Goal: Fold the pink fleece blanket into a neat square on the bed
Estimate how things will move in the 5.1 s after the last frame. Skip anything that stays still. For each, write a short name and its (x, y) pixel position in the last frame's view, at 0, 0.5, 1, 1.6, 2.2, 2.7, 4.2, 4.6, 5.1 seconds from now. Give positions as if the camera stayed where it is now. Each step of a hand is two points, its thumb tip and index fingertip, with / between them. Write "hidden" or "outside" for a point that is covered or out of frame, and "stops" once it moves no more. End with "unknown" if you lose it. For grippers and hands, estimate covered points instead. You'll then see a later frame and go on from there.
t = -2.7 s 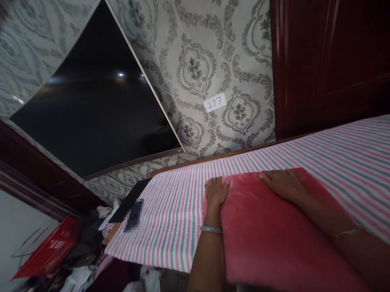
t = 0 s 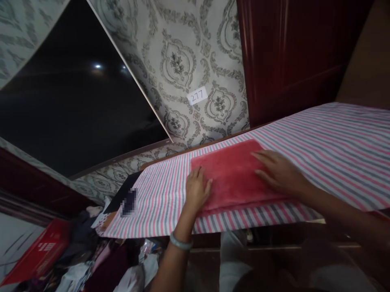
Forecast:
left hand: (209, 179)/(206, 168) (223, 183)/(216, 169) (222, 182)/(216, 168) unknown
right hand: (257, 169)/(252, 155) (241, 174)/(238, 162) (283, 168)/(278, 168) (295, 182)/(297, 187) (260, 183)/(253, 168) (260, 187)/(254, 177) (230, 160)/(230, 151) (229, 182)/(221, 174) (242, 183)/(237, 172)

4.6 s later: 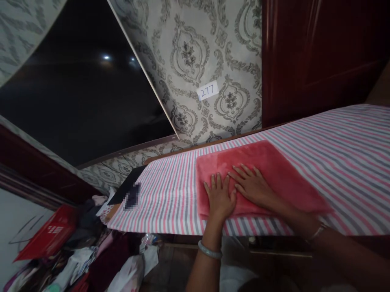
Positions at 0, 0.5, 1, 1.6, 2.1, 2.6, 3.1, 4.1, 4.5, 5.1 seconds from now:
left hand: (234, 191)/(228, 177) (234, 190)/(227, 176) (231, 190)/(225, 177) (212, 198)/(209, 186) (211, 208)/(208, 193) (248, 223)/(248, 200) (218, 217)/(214, 198) (202, 217)/(207, 202) (202, 220)/(206, 206) (224, 208)/(217, 191)
right hand: (237, 184)/(228, 175) (251, 186)/(246, 174) (298, 197)/(289, 179) (288, 204)/(278, 185) (308, 212)/(308, 187) (266, 218)/(256, 199) (296, 219)/(289, 197) (304, 216)/(296, 194) (306, 219)/(297, 197) (205, 173)/(199, 165)

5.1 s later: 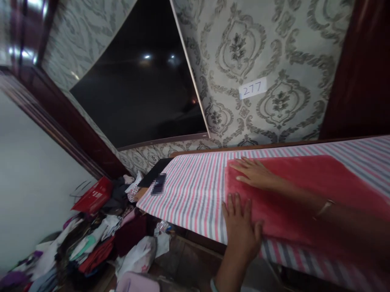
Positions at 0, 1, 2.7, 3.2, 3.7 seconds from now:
left hand: (257, 220)/(251, 199) (265, 231)/(254, 208) unknown

